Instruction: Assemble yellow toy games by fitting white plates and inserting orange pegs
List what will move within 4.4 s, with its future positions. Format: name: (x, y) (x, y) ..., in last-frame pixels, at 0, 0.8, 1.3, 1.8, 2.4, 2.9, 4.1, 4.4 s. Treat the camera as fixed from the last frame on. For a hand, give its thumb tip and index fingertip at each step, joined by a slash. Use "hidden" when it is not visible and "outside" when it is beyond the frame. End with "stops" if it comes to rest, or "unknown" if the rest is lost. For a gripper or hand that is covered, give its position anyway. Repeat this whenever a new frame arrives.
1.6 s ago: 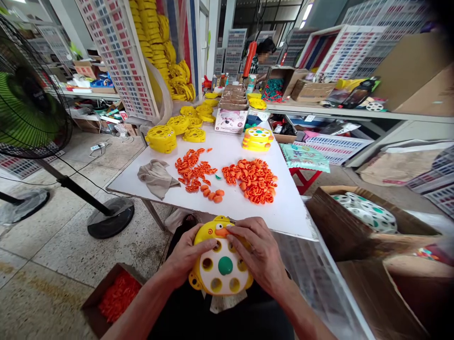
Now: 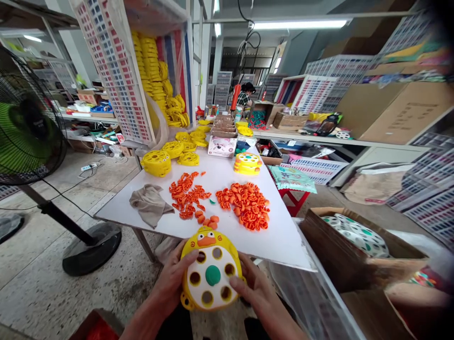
yellow duck toy with white plate: (211, 270) (202, 246) (199, 248) (181, 262) (192, 282) (193, 273) (194, 266) (197, 270)
orange plastic beak: (206, 242) (199, 222) (204, 224) (200, 245) (212, 275) (212, 263) (176, 267) (182, 275)
orange plastic peg: hidden hidden hidden hidden (219, 216) (214, 237) (223, 247) (224, 247)
left hand: (203, 250)/(203, 242) (184, 238)/(191, 231) (186, 259)/(187, 235) (173, 253)/(171, 246) (186, 266)/(186, 258) (185, 260)/(187, 251) (192, 275)/(189, 255) (198, 282)/(193, 263)
right hand: (232, 275)/(223, 249) (219, 246)/(215, 234) (218, 257)/(217, 242) (221, 263)/(219, 258) (219, 218)/(214, 214) (219, 248)/(213, 235) (226, 258)/(223, 241) (227, 259)/(224, 241)

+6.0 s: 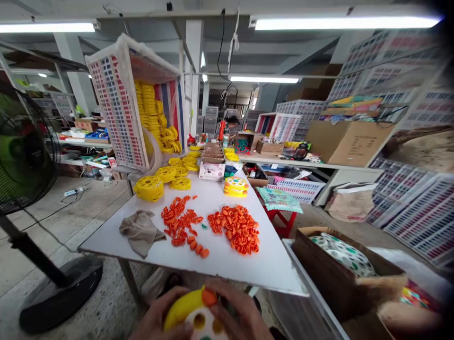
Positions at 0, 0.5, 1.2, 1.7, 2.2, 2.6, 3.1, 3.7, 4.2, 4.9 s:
yellow duck toy with white plate: (197, 317) (205, 332) (206, 320) (212, 329) (210, 321) (213, 321) (215, 333) (214, 327) (216, 336) (218, 329)
orange plastic beak: (178, 333) outside hidden hidden hidden hidden hidden hidden outside (193, 324)
orange plastic peg: (209, 297) (222, 293) (229, 310) (239, 323) (236, 313) (240, 313) (241, 323) (237, 313) (228, 300) (231, 285)
left hand: (194, 326)/(197, 297) (207, 321)/(206, 294) outside/(211, 303) outside/(220, 316) outside/(210, 305) outside/(213, 309) outside/(219, 317) outside/(216, 312) (212, 328)/(210, 302) (199, 305)/(205, 280)
right hand: (216, 310)/(210, 285) (228, 306)/(217, 287) (234, 320)/(228, 304) (241, 335)/(231, 297) (239, 327)/(237, 306) (240, 329)/(238, 304) (241, 335)/(245, 319) (235, 327)/(225, 302) (229, 307)/(221, 289) (234, 286)/(225, 286)

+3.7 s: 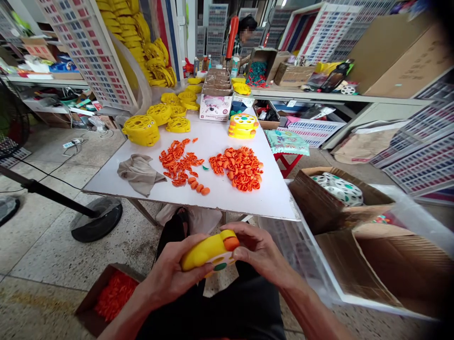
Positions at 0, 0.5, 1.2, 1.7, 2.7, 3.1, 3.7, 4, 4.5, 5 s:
yellow duck toy with white plate: (209, 252) (210, 257) (212, 252) (205, 226) (184, 230) (182, 232) (192, 240) (195, 243) (195, 248) (194, 248)
orange plastic beak: hidden (189, 275) (190, 250) (198, 207) (203, 221) (200, 229) (211, 242) (213, 247) (213, 251) (212, 251)
orange plastic peg: (231, 243) (223, 232) (227, 220) (230, 224) (174, 257) (166, 259) (170, 264) (173, 267) (173, 270) (171, 270)
orange plastic peg: hidden hidden hidden hidden hidden (209, 168) (214, 195) (210, 197) (205, 196) (205, 196)
left hand: (210, 267)/(211, 240) (207, 252)/(206, 233) (194, 237)/(202, 217) (202, 249)/(198, 223) (173, 223)/(172, 212) (174, 223)/(175, 215) (187, 225)/(187, 215) (191, 228)/(191, 221) (193, 232)/(192, 229) (191, 233)/(190, 232)
right hand: (229, 253)/(220, 234) (224, 238)/(217, 224) (230, 221)/(221, 221) (231, 225)/(225, 220) (216, 177)/(214, 171) (210, 171)/(208, 168) (217, 193)/(211, 188) (211, 196)/(207, 192) (214, 184)/(209, 182) (214, 171)/(212, 169)

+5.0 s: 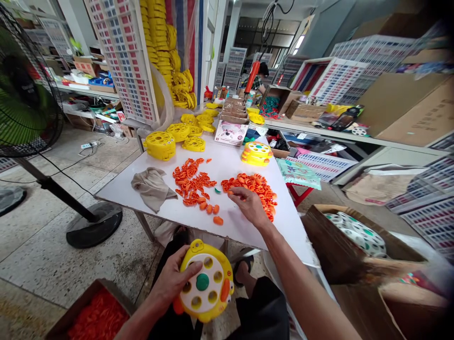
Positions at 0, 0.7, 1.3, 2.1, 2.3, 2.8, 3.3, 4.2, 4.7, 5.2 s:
yellow duck toy with white plate: (204, 281) (213, 287) (214, 290) (212, 291) (213, 292) (213, 292) (213, 294) (211, 291) (212, 293) (217, 294)
orange plastic beak: (225, 290) (235, 299) (236, 302) (233, 304) (233, 305) (233, 305) (232, 308) (230, 303) (231, 305) (237, 308)
orange plastic peg: (178, 306) (185, 311) (184, 313) (182, 313) (183, 314) (183, 313) (183, 316) (182, 311) (183, 312) (188, 314)
orange plastic peg: (231, 193) (229, 229) (223, 245) (231, 240) (229, 241) (223, 246) (226, 226) (222, 205) stops
orange plastic peg: hidden hidden hidden hidden hidden hidden hidden hidden (247, 214) (251, 229)
left hand: (204, 264)/(200, 261) (214, 267)/(211, 259) (216, 269)/(212, 258) (214, 271)/(209, 262) (215, 272)/(211, 261) (215, 271)/(212, 261) (215, 275)/(211, 265) (212, 270)/(209, 263) (214, 273)/(210, 264) (219, 275)/(215, 264)
right hand: (230, 196)/(228, 193) (234, 229)/(230, 222) (226, 251)/(218, 241) (234, 238)/(233, 234) (237, 238)/(234, 231) (227, 246)/(226, 242) (228, 223)/(226, 221) (255, 216)/(255, 207) (249, 216)/(245, 212) (255, 226)/(246, 220)

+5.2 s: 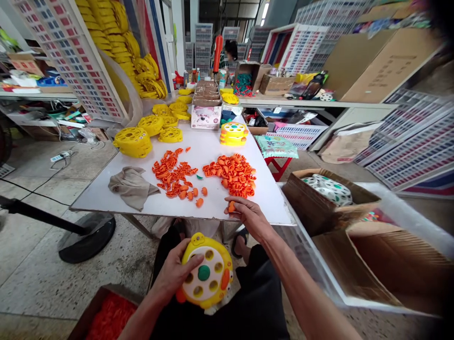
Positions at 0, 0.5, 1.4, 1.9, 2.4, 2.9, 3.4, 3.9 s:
orange plastic beak: (225, 279) (228, 282) (224, 279) (224, 280) (226, 281) (230, 279) (230, 284) (228, 288)
orange plastic peg: (231, 207) (220, 229) (206, 206) stops
orange plastic peg: hidden hidden hidden hidden (237, 197) (233, 205) (216, 237) (210, 247)
left hand: (204, 255)/(203, 246) (208, 256)/(206, 243) (204, 256)/(203, 248) (205, 254)/(203, 248) (206, 255)/(204, 248) (211, 255)/(209, 246) (213, 258)/(212, 248) (215, 262)/(214, 251)
right hand: (234, 203)/(226, 200) (221, 227)/(214, 226) (208, 207)/(201, 201) (239, 199)/(236, 194) (241, 195)/(239, 195) (238, 205)/(237, 203) (220, 237)/(216, 233) (215, 248)/(211, 241)

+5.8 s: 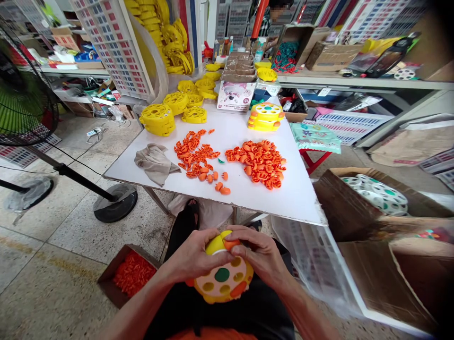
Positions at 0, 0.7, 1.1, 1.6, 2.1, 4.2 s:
yellow duck toy with white plate: (223, 271) (220, 263) (221, 256) (208, 205) (216, 187) (252, 93)
orange plastic beak: (238, 289) (230, 276) (241, 272) (222, 190) (225, 166) hidden
orange plastic peg: (190, 282) (191, 274) (192, 270) (182, 198) (187, 189) (239, 98)
orange plastic peg: (231, 244) (227, 241) (222, 226) (211, 234) (230, 211) hidden
left hand: (235, 256)/(224, 255) (227, 257)/(217, 253) (226, 239)/(218, 238) (192, 202)/(192, 194) (196, 193)/(204, 185) unknown
right hand: (232, 250)/(227, 242) (225, 245)/(222, 232) (231, 231)/(225, 217) (226, 227)/(238, 204) (221, 211)/(228, 189) (254, 101)/(261, 96)

